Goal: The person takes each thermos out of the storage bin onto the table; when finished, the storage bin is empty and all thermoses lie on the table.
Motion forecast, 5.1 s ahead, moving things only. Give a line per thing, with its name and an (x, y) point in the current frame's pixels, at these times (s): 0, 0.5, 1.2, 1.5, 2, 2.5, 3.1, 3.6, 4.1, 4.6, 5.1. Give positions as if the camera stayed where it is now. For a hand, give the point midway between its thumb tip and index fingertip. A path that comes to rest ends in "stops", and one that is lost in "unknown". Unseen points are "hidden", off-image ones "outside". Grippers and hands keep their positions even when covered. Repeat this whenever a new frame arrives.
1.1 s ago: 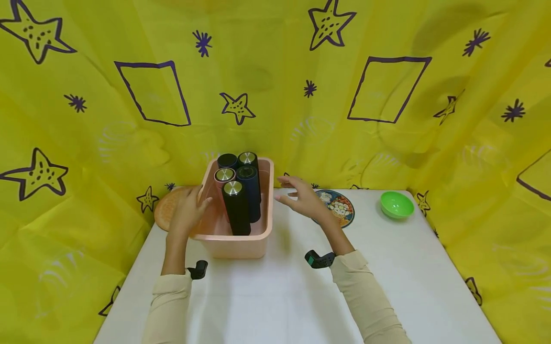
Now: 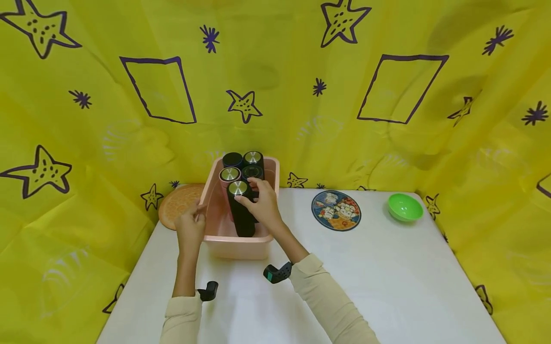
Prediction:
black thermos with silver cap: (242, 210) (242, 210) (241, 211) (241, 212) (242, 213) (243, 214) (242, 214) (246, 206) (253, 187) (277, 171) (301, 183)
right hand: (245, 189) (242, 190) (241, 192) (239, 193) (240, 197) (242, 199) (241, 199) (246, 188) (255, 166) (283, 148) (308, 162)

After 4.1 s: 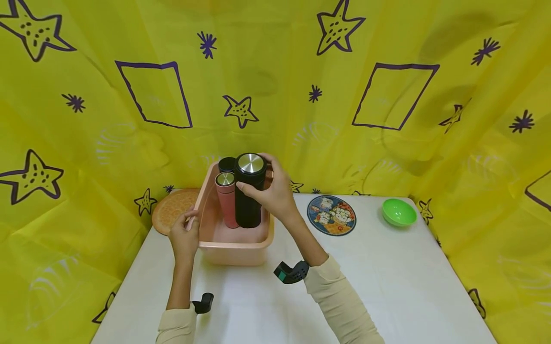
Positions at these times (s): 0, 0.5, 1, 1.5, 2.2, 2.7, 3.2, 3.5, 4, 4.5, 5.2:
black thermos with silver cap: (250, 192) (273, 176) (297, 188) (300, 205) (299, 213) stops
right hand: (252, 171) (280, 152) (305, 167) (307, 188) (306, 197) (306, 195) (308, 194) (306, 195) (306, 195) (306, 195) (306, 189)

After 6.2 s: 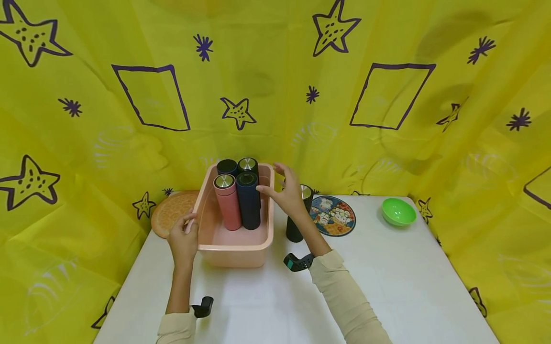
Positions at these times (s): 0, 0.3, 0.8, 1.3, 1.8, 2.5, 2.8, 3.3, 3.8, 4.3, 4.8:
right hand: (271, 175) (264, 178) (258, 179) (253, 180) (251, 181) (251, 182) (251, 184) (251, 185) (251, 186) (250, 185) (251, 173)

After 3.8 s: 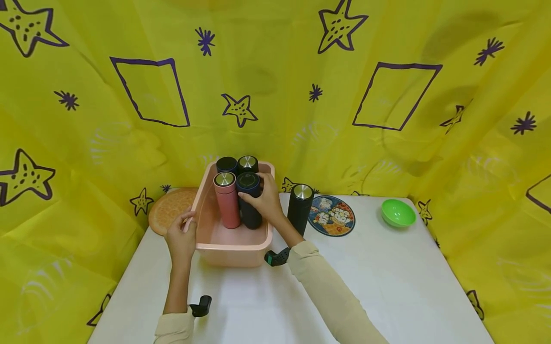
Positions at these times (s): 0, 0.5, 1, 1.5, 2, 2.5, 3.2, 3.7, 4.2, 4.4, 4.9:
wide navy blue thermos: (250, 201) (250, 200) (250, 191) (258, 185) (278, 191) (294, 200) (322, 217) stops
right hand: (251, 185) (251, 183) (252, 172) (261, 162) (283, 168) (303, 179) (331, 199) (334, 206) (330, 208) (329, 207) (330, 203)

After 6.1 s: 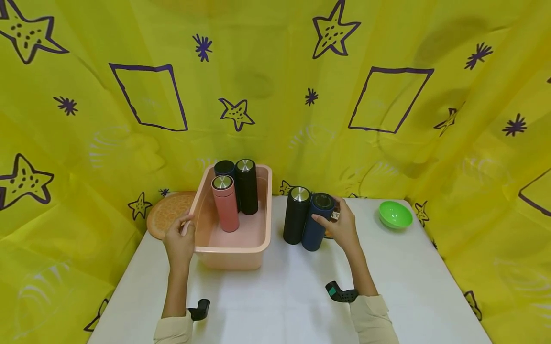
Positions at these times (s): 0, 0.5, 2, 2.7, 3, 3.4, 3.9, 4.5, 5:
right hand: (326, 207) (325, 207) (313, 178) (266, 174) (252, 179) (245, 183) (237, 184) (230, 186) (230, 187)

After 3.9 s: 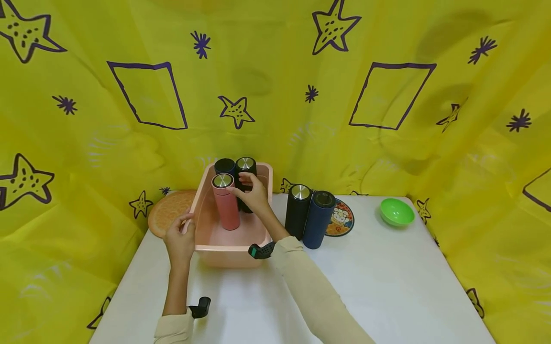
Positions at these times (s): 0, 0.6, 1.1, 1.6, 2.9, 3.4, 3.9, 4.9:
pink thermos with silver cap: (226, 203) (227, 202) (227, 202) (227, 202) (226, 204) (227, 204) (230, 202) (244, 177)
right hand: (237, 182) (230, 184) (230, 186) (228, 187) (227, 191) (229, 189) (234, 185) (249, 156)

